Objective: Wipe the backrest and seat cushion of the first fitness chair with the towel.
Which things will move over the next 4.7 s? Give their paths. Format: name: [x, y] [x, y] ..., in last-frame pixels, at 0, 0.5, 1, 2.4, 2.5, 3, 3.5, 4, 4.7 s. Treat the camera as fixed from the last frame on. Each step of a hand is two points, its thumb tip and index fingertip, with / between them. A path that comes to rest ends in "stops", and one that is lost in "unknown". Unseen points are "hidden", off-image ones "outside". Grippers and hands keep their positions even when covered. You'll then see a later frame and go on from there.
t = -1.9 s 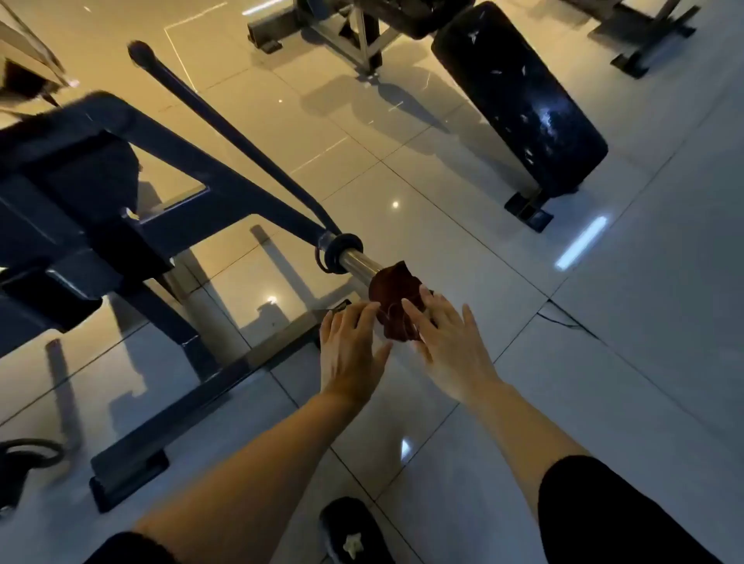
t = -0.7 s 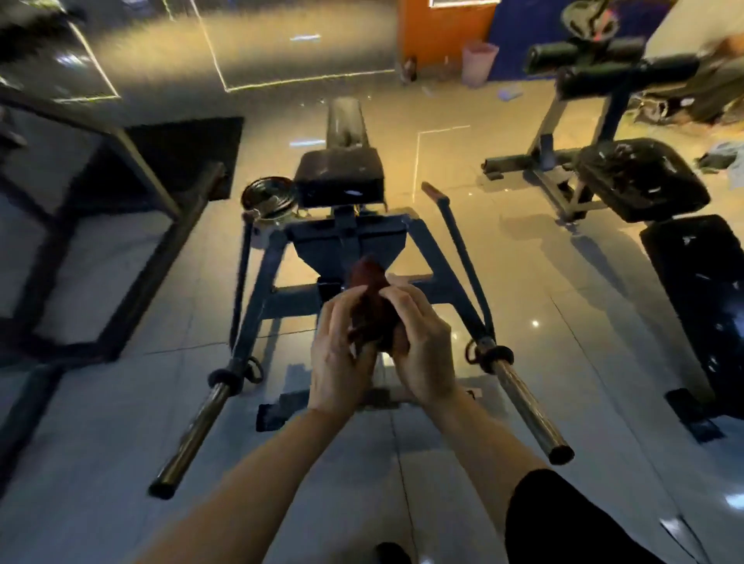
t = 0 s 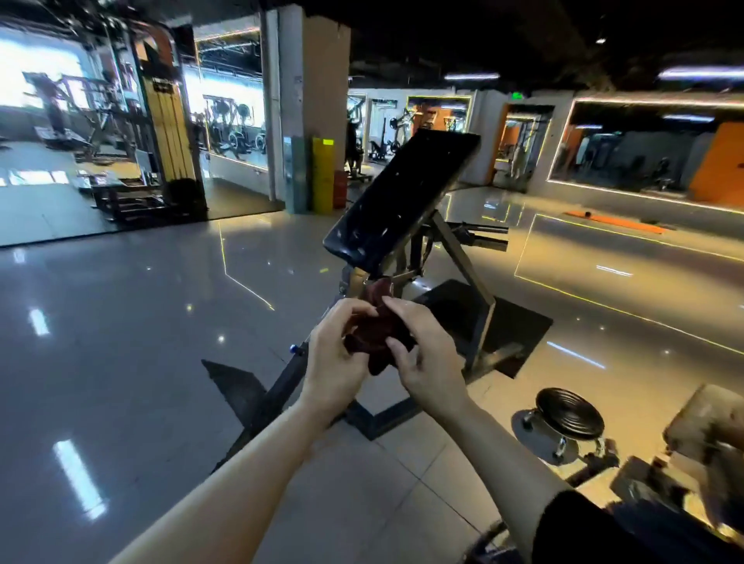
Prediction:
dark red towel: [375, 326] [333, 261] [365, 212] [458, 154] [457, 158] [458, 159] [459, 152] [449, 150] [446, 160]
left hand: [369, 348]/[377, 314] [326, 253]/[322, 225] [368, 202]/[372, 185] [446, 170]/[441, 159] [446, 170]/[442, 160] [443, 172]/[440, 161] [436, 173]/[434, 163] [429, 174]/[426, 164] [428, 175]/[426, 165]
right hand: [391, 337]/[386, 297] [340, 242]/[336, 237] [372, 215]/[370, 193] [454, 153]/[458, 146] [453, 158]/[454, 151] [457, 156]/[455, 148] [456, 149]/[455, 142] [446, 149]/[445, 142] [444, 159]/[442, 154]

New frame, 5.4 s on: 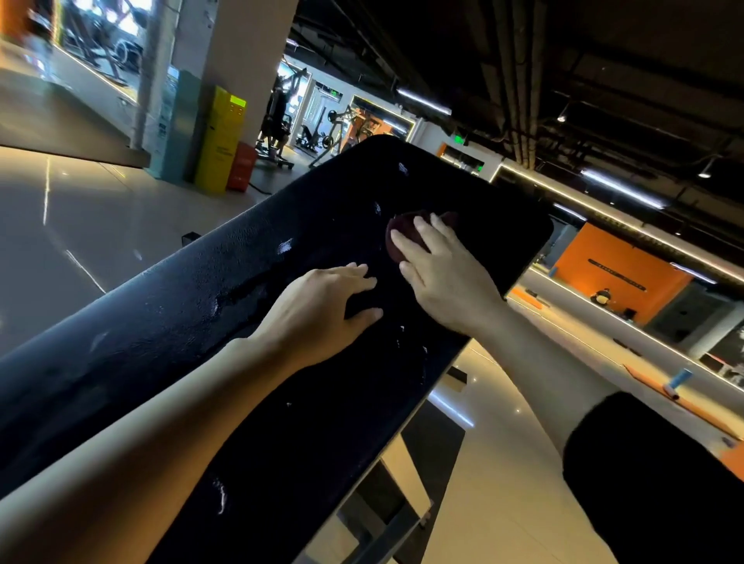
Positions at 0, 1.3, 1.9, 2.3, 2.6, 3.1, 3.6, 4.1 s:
dark red towel: [415, 242] [371, 302] [351, 300] [356, 310] [365, 317] [429, 259] [405, 252] [370, 271]
left hand: [381, 306]/[377, 265] [336, 388]/[327, 320] [329, 384]/[318, 315] [328, 388]/[313, 324] [326, 388]/[312, 326] [328, 359]/[314, 302] [311, 361]/[299, 310] [309, 362]/[297, 310]
right hand: [406, 257]/[399, 224] [350, 328]/[348, 286] [348, 329]/[329, 300] [353, 341]/[337, 308] [375, 346]/[353, 314] [418, 270]/[414, 242] [386, 260]/[394, 230] [344, 291]/[350, 257]

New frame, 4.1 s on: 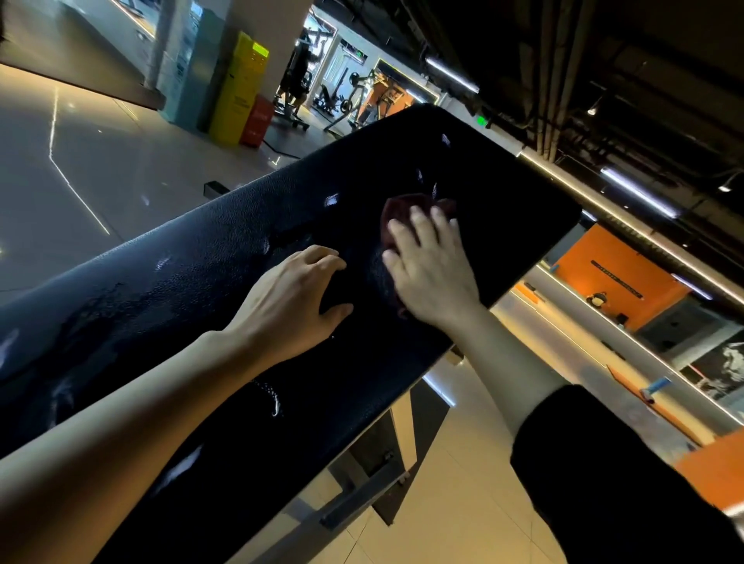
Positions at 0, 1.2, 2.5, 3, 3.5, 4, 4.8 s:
dark red towel: [412, 233] [440, 205] [436, 227] [401, 235] [376, 254] [348, 265] [356, 275]
left hand: [352, 305]/[343, 259] [371, 276]/[359, 236] [346, 304]/[332, 256] [340, 312]/[322, 265] [331, 320]/[314, 275] [309, 344]/[297, 295] [337, 338]/[327, 286]
right hand: [387, 247]/[392, 218] [427, 201]/[437, 176] [413, 224]/[411, 195] [381, 242]/[378, 208] [362, 259]/[353, 222] [333, 289]/[326, 252] [354, 301]/[344, 263]

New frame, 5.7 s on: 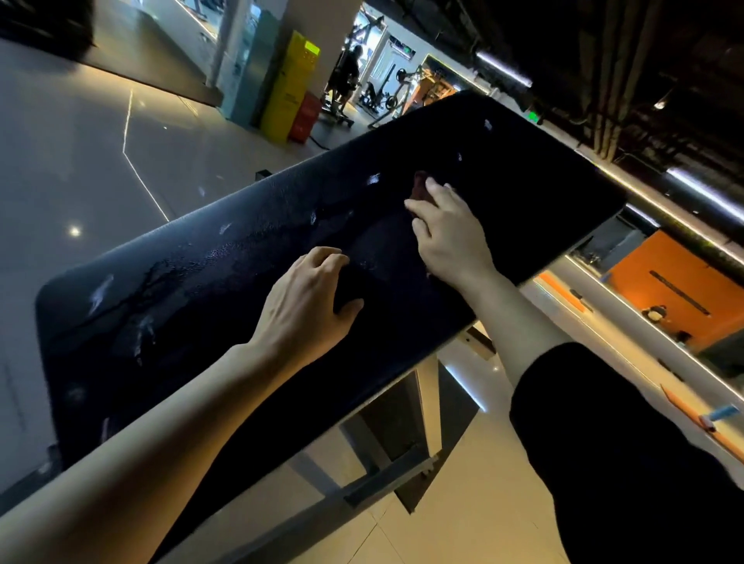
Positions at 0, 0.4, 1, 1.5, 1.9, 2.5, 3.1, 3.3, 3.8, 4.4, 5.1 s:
dark red towel: [424, 200] [319, 288] [329, 323] [220, 375] [297, 311] [224, 368] [265, 355] [385, 271] [298, 300] [320, 315] [330, 283]
left hand: [360, 299]/[344, 253] [316, 340]/[298, 306] [286, 416]/[251, 365] [209, 439]/[205, 353] [214, 438]/[205, 348] [209, 443]/[205, 352] [256, 436]/[242, 310] [256, 431]/[236, 307] [249, 432]/[231, 306] [249, 440]/[234, 307] [251, 441]/[239, 306]
right hand: [417, 216]/[408, 197] [346, 307]/[306, 286] [351, 334]/[310, 298] [230, 429]/[212, 386] [295, 348]/[290, 314] [243, 416]/[215, 384] [271, 396]/[255, 362] [373, 289]/[379, 259] [324, 345]/[305, 306] [314, 353]/[309, 321] [339, 319]/[323, 291]

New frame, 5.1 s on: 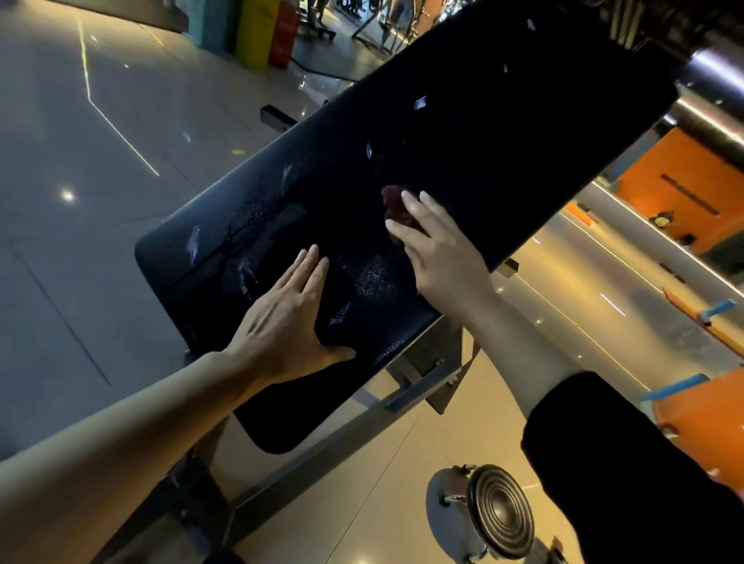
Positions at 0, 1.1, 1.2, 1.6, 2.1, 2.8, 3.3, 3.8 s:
dark red towel: [400, 214] [368, 234] [341, 263] [338, 281] [278, 355] [216, 365] [279, 282] [273, 231]
left hand: [362, 351]/[328, 243] [324, 377]/[282, 298] [307, 387]/[270, 309] [253, 418]/[220, 344] [215, 420]/[200, 349] [196, 410]/[196, 354] [198, 383]/[189, 324] [199, 368]/[185, 303]
right hand: [412, 247]/[394, 223] [359, 267]/[358, 238] [336, 302]/[332, 270] [351, 318]/[333, 281] [290, 398]/[275, 362] [243, 404]/[222, 376] [301, 323]/[275, 290] [288, 270]/[267, 237]

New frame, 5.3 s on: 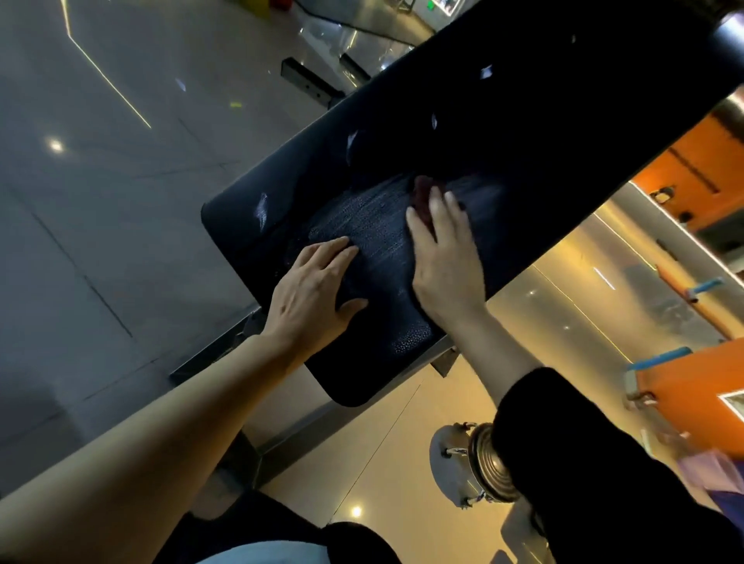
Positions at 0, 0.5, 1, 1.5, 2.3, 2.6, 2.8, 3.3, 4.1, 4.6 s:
dark red towel: [427, 202] [397, 248] [403, 266] [402, 251] [456, 200] [450, 198] [394, 204] [270, 262] [268, 261] [315, 249]
left hand: [364, 301]/[350, 245] [357, 313]/[349, 264] [370, 336]/[361, 281] [372, 330]/[364, 274] [384, 291]/[373, 242] [354, 297]/[339, 254] [330, 308]/[313, 264] [282, 338]/[258, 287] [274, 333]/[255, 281] [276, 336]/[260, 288]
right hand: [426, 242]/[420, 203] [390, 287]/[380, 247] [401, 303]/[424, 284] [382, 307]/[388, 274] [446, 213]/[462, 171] [436, 209]/[454, 175] [388, 223]/[395, 184] [293, 286]/[273, 254] [277, 298]/[260, 255] [326, 284]/[306, 248]

